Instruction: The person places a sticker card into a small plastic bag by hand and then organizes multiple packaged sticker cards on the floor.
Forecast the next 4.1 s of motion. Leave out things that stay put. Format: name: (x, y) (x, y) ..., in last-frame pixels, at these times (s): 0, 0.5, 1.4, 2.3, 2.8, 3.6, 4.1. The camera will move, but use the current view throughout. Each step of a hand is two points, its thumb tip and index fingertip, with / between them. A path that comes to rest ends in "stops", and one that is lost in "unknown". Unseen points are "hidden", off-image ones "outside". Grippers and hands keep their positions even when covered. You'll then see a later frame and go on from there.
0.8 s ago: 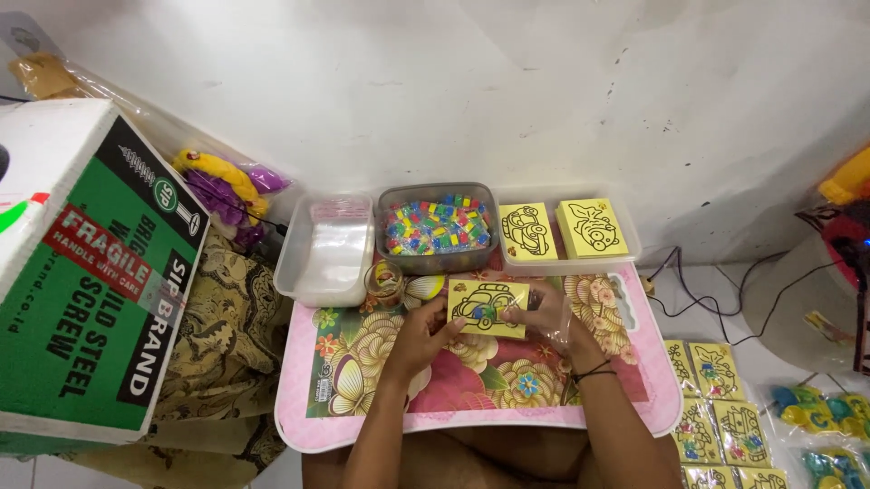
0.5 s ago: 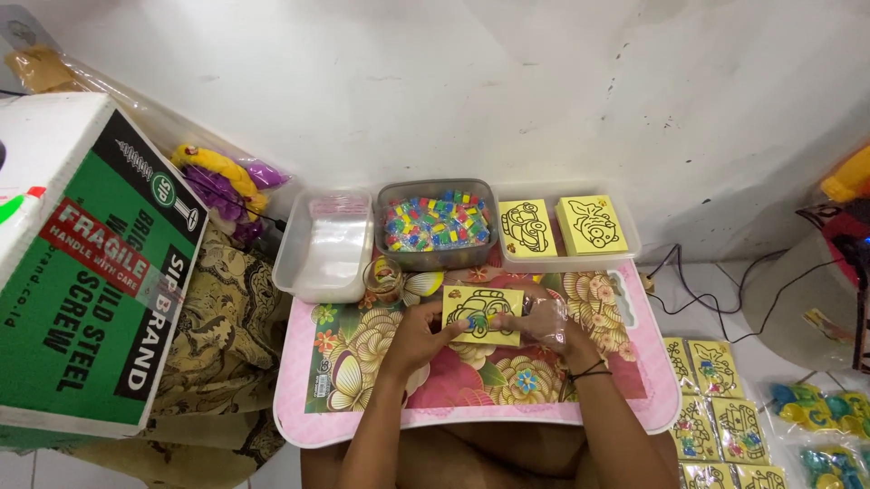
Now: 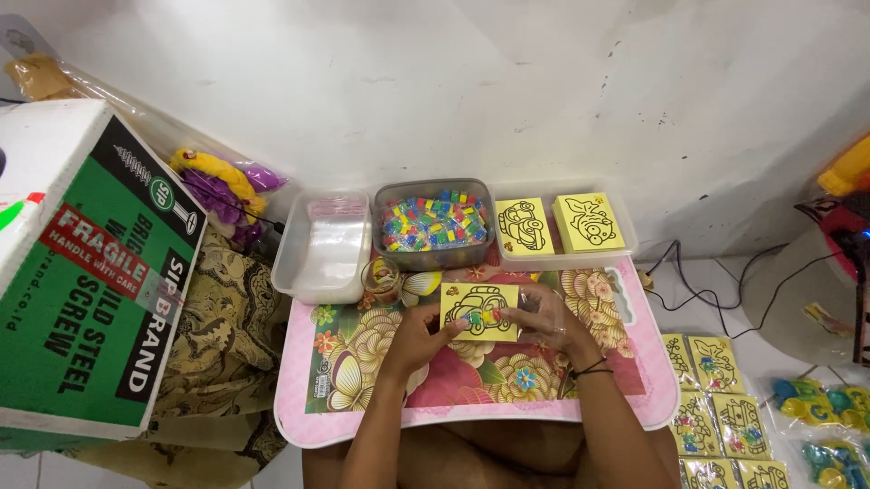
small clear plastic bag: (542, 315) (542, 317) (531, 308) (536, 312) (540, 312) (535, 302) (530, 301)
left hand: (465, 318)/(458, 337) (465, 321)/(445, 344) (454, 315)/(457, 325) (456, 315)/(465, 311) (460, 318)/(464, 307) (452, 315)/(459, 307) (453, 314)/(458, 304)
right hand: (507, 314)/(499, 308) (498, 323)/(498, 304) (498, 300)/(504, 306) (494, 319)/(496, 308) (497, 323)/(500, 308) (517, 279)/(513, 289) (504, 291)/(510, 295)

